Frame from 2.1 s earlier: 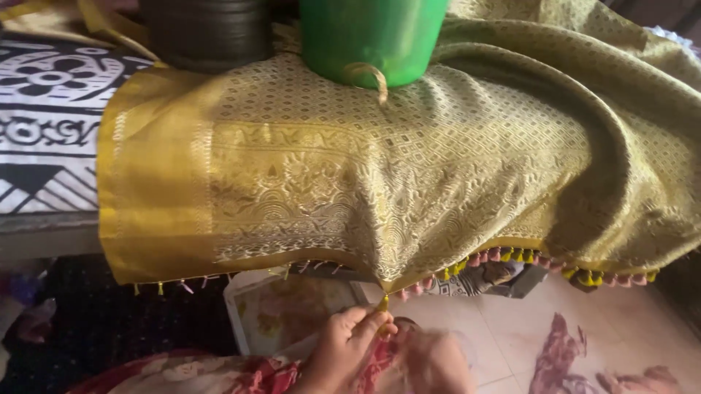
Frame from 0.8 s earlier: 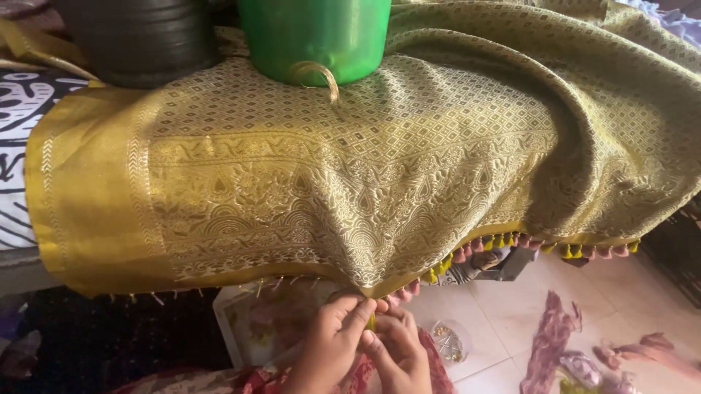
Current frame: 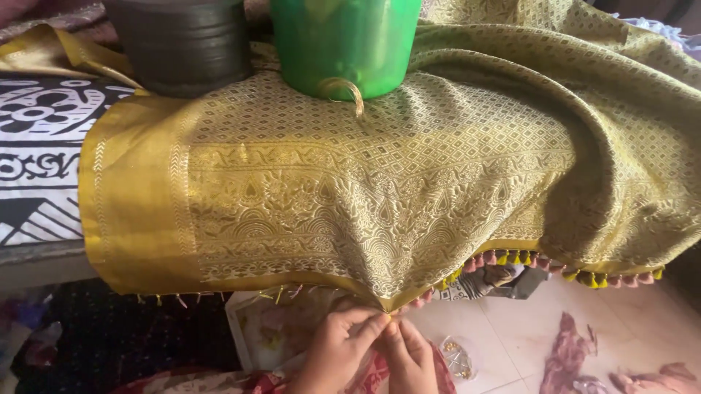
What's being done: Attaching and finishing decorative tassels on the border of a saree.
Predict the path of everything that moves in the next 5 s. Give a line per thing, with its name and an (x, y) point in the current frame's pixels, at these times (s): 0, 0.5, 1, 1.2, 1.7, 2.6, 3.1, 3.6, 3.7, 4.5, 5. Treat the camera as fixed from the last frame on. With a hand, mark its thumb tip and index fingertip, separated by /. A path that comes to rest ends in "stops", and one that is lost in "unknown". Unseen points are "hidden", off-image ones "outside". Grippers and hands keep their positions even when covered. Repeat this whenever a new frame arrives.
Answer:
gold brocade saree: (386, 192) (378, 196) (396, 199) (391, 199) (389, 194) (381, 192) (381, 186) (384, 186) (384, 186) (371, 192) (378, 195)
yellow thread tassel: (389, 318) (390, 335) (391, 326) (386, 330) (399, 334) (387, 339) (379, 342) (376, 342) (375, 346) (366, 330) (360, 320)
left hand: (383, 320)/(386, 316) (385, 323)/(395, 328) (389, 321)/(390, 323) (387, 319)/(387, 321) (385, 323)/(395, 326) (374, 331)/(389, 334) (374, 317)/(384, 324) (376, 321)/(386, 330) (377, 325)/(386, 332) (370, 336)/(368, 338) (357, 329)/(356, 322)
right hand: (393, 327)/(379, 325) (401, 347)/(399, 334) (352, 113)/(353, 104) (349, 106)/(350, 104) (399, 376)/(395, 370) (383, 386)/(366, 340) outside/(429, 359) (454, 380)/(424, 360) (431, 393)/(419, 364) (355, 336)/(349, 337) (351, 312)/(333, 308)

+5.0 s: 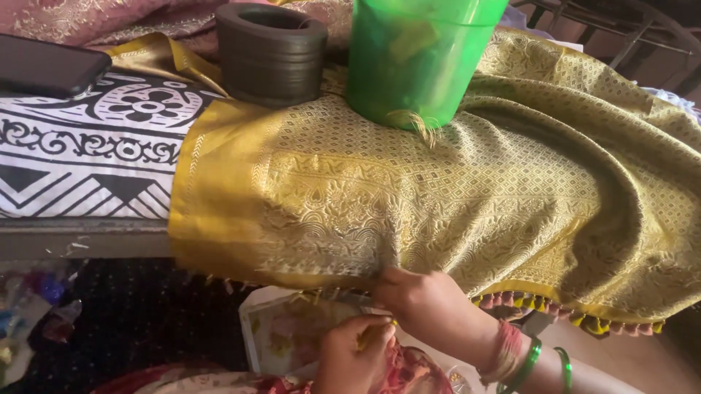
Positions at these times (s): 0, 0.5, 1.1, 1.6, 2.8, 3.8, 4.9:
yellow thread tassel: (392, 323) (406, 334) (396, 333) (386, 328) (383, 321) (411, 329) (409, 325)
left hand: (389, 331)/(387, 324) (400, 339)/(398, 342) (393, 344)/(392, 333) (393, 334)/(391, 327) (387, 330)/(388, 316) (404, 321)/(401, 334) (396, 311)/(391, 306)
right hand: (393, 309)/(377, 303) (414, 327)/(408, 310) (428, 354)/(409, 340) (410, 316)/(401, 301) (416, 304)/(395, 288) (416, 331)/(409, 327) (415, 328)/(414, 324)

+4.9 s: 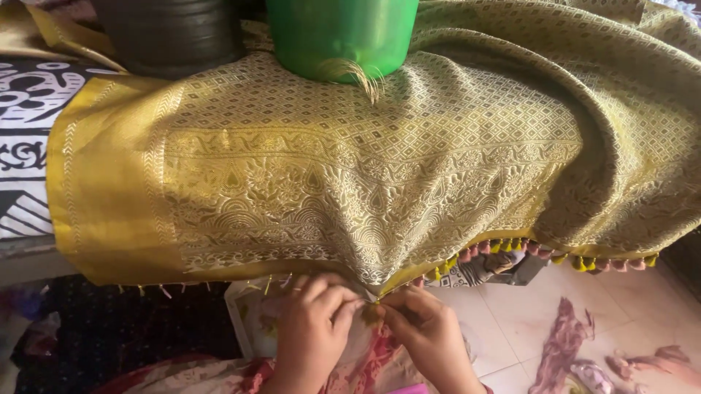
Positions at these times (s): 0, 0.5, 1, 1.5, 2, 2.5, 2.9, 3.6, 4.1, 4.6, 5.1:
left hand: (356, 302)/(350, 297) (375, 322)/(371, 319) (368, 326)/(365, 325) (382, 329)/(383, 320) (376, 325)/(373, 323) (374, 328)/(373, 327) (377, 335)/(378, 332) (383, 340)/(387, 326) (376, 311)/(383, 287) (366, 314)/(360, 313) (370, 316)/(366, 318)
right hand: (382, 314)/(381, 309) (384, 309)/(387, 299) (412, 318)/(400, 298) (410, 334)/(393, 321) (390, 322)/(383, 297) (392, 325)/(388, 312) (391, 332)/(389, 320) (392, 325)/(388, 321) (393, 327)/(391, 318) (405, 327)/(387, 313) (409, 324)/(398, 312)

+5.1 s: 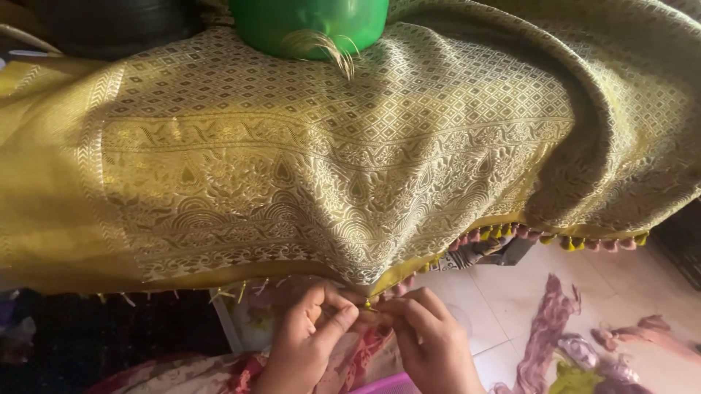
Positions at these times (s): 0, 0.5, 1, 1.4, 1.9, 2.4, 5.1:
gold brocade saree: (350, 164) (349, 160) (359, 160) (359, 156) (358, 154) (358, 154) (361, 143)
yellow thread tassel: (369, 311) (372, 300) (365, 329) (378, 323) (380, 330) (373, 327) hidden
left hand: (352, 313)/(349, 315) (370, 322)/(372, 315) (359, 319)/(359, 313) (373, 326)/(369, 317) (379, 330)/(373, 325) (352, 310)/(345, 311) (345, 271)/(349, 265)
right hand: (393, 320)/(382, 308) (392, 316)/(381, 303) (378, 326)/(369, 309) (393, 318)/(388, 303) (420, 310)/(421, 298) (406, 319)/(405, 314) unknown

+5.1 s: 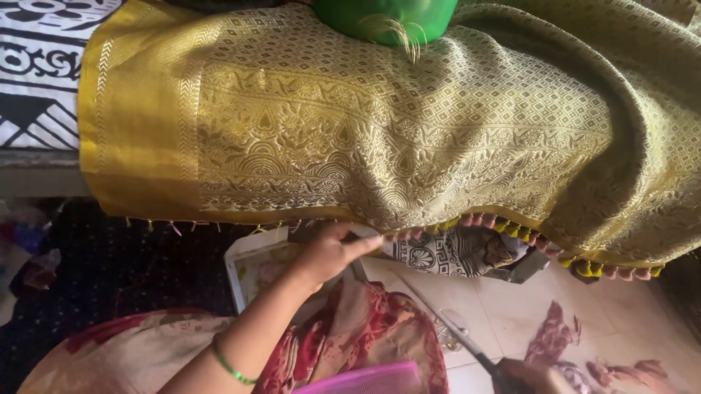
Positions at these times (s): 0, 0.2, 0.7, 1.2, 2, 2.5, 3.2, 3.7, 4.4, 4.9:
gold brocade saree: (407, 129) (410, 127) (412, 129) (405, 129) (436, 147) (402, 130) stops
yellow thread tassel: hidden (377, 260) (376, 256) (380, 252) (386, 245) (384, 225) stops
black-handled scissors: hidden (483, 330) (450, 288) (442, 297) (377, 378) stops
pink plastic comb: (361, 381) (361, 381) (361, 381) (361, 381) (361, 381) (361, 381) (361, 381) (361, 381) (396, 389) (495, 335)
bundle of yellow silk thread: hidden hidden hidden hidden hidden hidden (533, 357) (415, 342) (418, 323) (415, 347)
left hand: (376, 242)/(379, 238) (382, 251)/(388, 251) (372, 264)/(380, 266) (363, 273)/(364, 269) (386, 241)/(393, 244) (367, 261)/(372, 251) (453, 317)/(461, 308) (471, 297)/(477, 290) (378, 324)/(377, 319) (358, 363)/(356, 367)

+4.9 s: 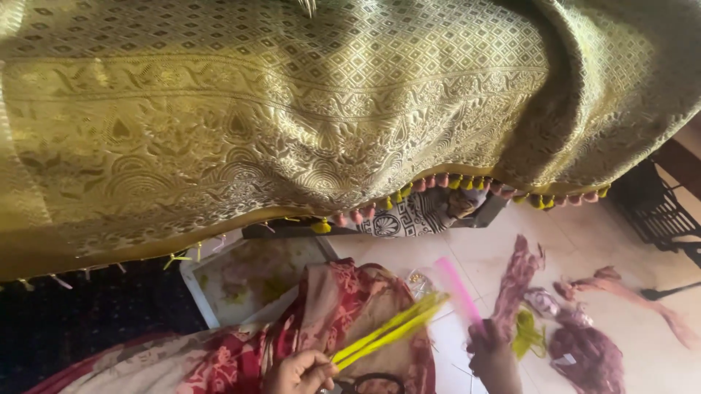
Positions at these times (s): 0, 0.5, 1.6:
pink plastic comb: (462, 298) (457, 291) (424, 306)
bundle of yellow silk thread: (386, 333) (373, 339) (360, 338)
left hand: (329, 368)/(328, 372) (326, 373)/(325, 374) (299, 382)/(300, 378)
right hand: (471, 332)/(473, 326) (462, 335)/(461, 329) (450, 340)/(453, 334)

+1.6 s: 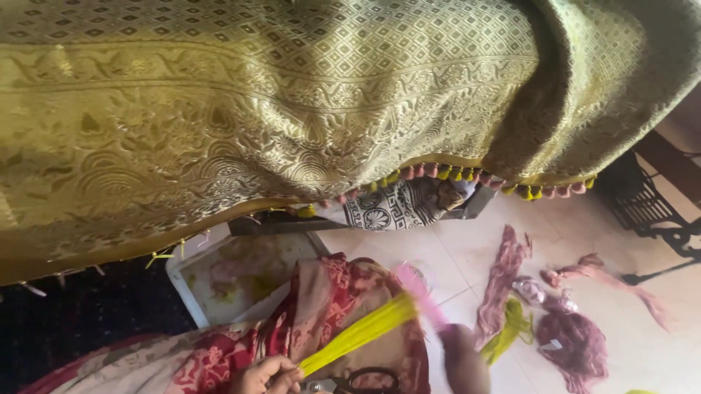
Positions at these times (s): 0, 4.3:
bundle of yellow silk thread: (359, 333) (392, 257)
left hand: (299, 375)/(300, 372) (312, 308)/(309, 304)
right hand: (448, 334)/(451, 329) (578, 146)/(555, 131)

